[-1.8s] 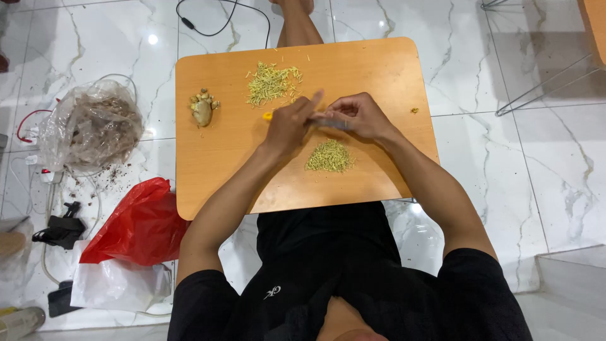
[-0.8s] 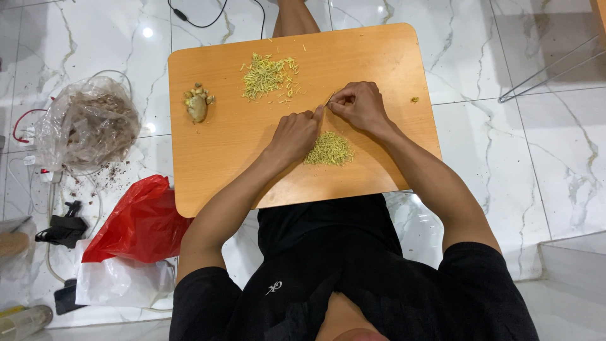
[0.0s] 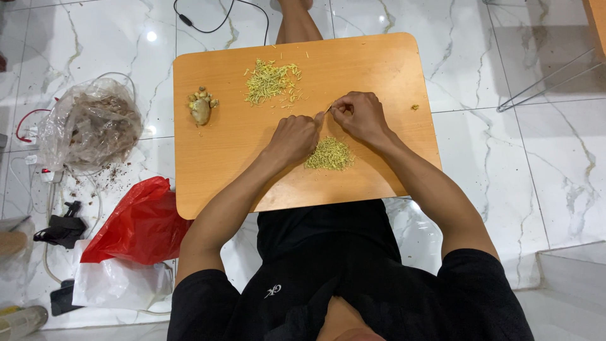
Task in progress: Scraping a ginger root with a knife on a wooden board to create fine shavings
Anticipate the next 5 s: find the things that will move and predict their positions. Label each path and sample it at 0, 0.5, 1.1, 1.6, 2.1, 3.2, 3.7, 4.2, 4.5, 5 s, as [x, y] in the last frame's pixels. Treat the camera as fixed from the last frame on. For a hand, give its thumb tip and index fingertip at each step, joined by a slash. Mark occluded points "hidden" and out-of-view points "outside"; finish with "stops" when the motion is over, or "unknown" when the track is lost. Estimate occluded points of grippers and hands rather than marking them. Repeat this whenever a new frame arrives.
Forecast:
yellow-handled knife: [318, 119] [319, 119] [320, 116] [321, 116] [321, 115] [301, 112] [303, 123] [271, 81] [271, 90] [284, 62]
left hand: [312, 132]/[319, 121] [312, 132]/[320, 120] [313, 132]/[322, 115] [313, 131]/[319, 117] [314, 128]/[323, 115] [294, 115]/[306, 112] [302, 126]/[302, 128] [271, 80]/[277, 75] [270, 90]/[274, 70] [279, 63]/[281, 62]
right hand: [336, 114]/[333, 110] [337, 115]/[336, 110] [338, 113]/[336, 109] [338, 113]/[338, 109] [338, 112]/[338, 109] [334, 111]/[335, 110] [344, 92]/[341, 91] [334, 117]/[337, 130] [334, 111]/[332, 102] [332, 113]/[329, 108]

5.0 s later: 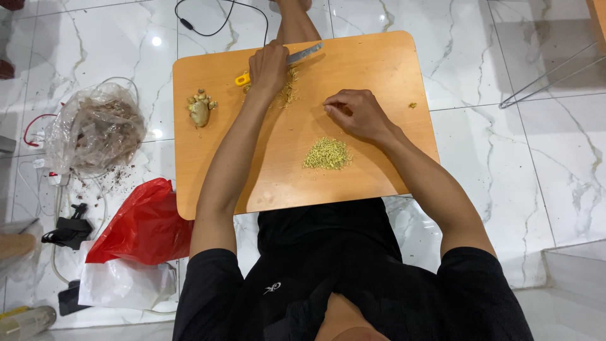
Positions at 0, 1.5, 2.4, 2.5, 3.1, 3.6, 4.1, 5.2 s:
yellow-handled knife: [282, 63] [278, 86] [312, 112] [312, 112] [313, 111] [314, 114] [310, 110] [308, 114]
left hand: [277, 63]/[279, 62] [276, 85]/[279, 80] [323, 108]/[325, 100] [323, 109]/[326, 101] [322, 111]/[323, 101] [321, 109]/[325, 104] [318, 110]/[321, 102] [311, 107]/[318, 104]

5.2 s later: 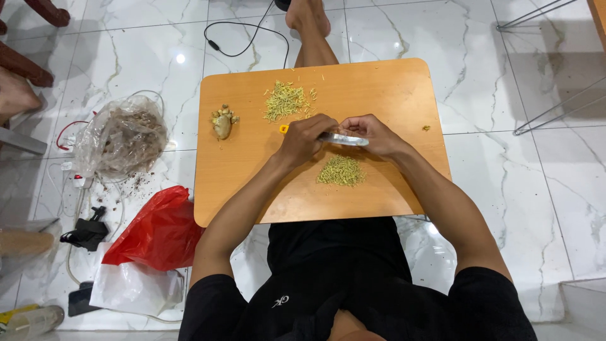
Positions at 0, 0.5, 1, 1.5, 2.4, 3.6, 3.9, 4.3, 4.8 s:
yellow-handled knife: [326, 136] [328, 139] [327, 138] [328, 141] [326, 147] [322, 155] stops
left hand: [330, 130]/[337, 128] [335, 133]/[340, 129] [331, 131]/[339, 132] [336, 130]/[339, 131] [329, 154]/[337, 133] [327, 153]/[332, 134] [328, 154]/[334, 133] [328, 153]/[333, 137] [327, 153]/[330, 139]

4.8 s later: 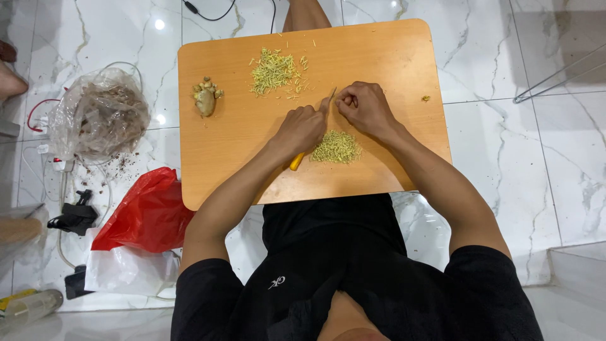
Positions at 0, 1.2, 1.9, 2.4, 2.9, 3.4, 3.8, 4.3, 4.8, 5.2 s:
yellow-handled knife: [315, 125] [317, 126] [318, 127] [318, 126] [318, 125] [309, 102] [313, 126] [313, 104] [303, 95] [301, 131]
left hand: [321, 124]/[324, 107] [322, 123]/[327, 103] [320, 125]/[325, 110] [323, 125]/[328, 106] [323, 125]/[328, 106] [311, 108]/[321, 95] [315, 132]/[320, 125] [317, 112]/[327, 105] [307, 97]/[316, 88] [316, 140]/[326, 141]
right hand: [342, 105]/[339, 101] [342, 107]/[340, 102] [342, 106]/[342, 102] [344, 105]/[342, 103] [345, 106]/[342, 103] [350, 91]/[348, 92] [345, 97]/[342, 101] [336, 105]/[336, 103] [336, 124]/[332, 121] [357, 116]/[356, 118]

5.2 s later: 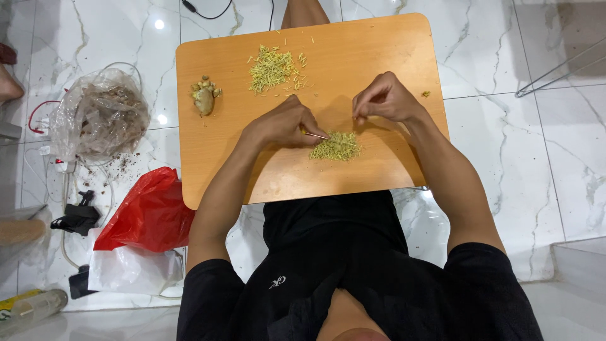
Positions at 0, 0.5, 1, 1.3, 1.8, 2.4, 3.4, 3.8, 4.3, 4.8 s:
yellow-handled knife: [300, 131] [283, 68] [273, 73] [272, 69] [268, 72] [266, 68] stops
left hand: [315, 140]/[325, 141] [286, 78]/[289, 78] [269, 81]/[271, 75] [270, 75]/[272, 67] [260, 84]/[265, 77] [275, 67]/[267, 57] [260, 74]/[263, 70] [254, 70]/[259, 73] [262, 77]/[264, 69] [263, 76]/[266, 68]
right hand: [356, 116]/[356, 117] [339, 112]/[335, 108] [337, 107]/[335, 104] stops

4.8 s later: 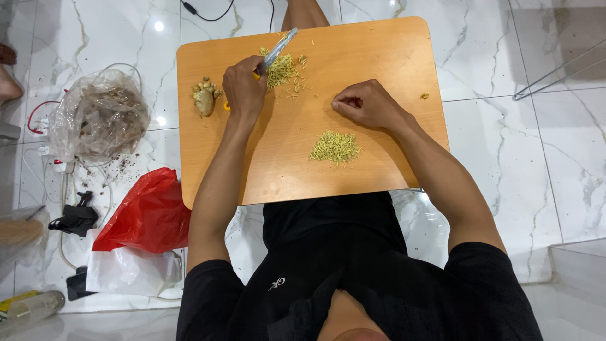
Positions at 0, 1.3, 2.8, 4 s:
yellow-handled knife: [262, 65] [275, 73] [320, 110] [321, 110]
left hand: [263, 76]/[267, 68] [274, 78]/[278, 76] [324, 103]/[335, 102] [325, 100]/[334, 100]

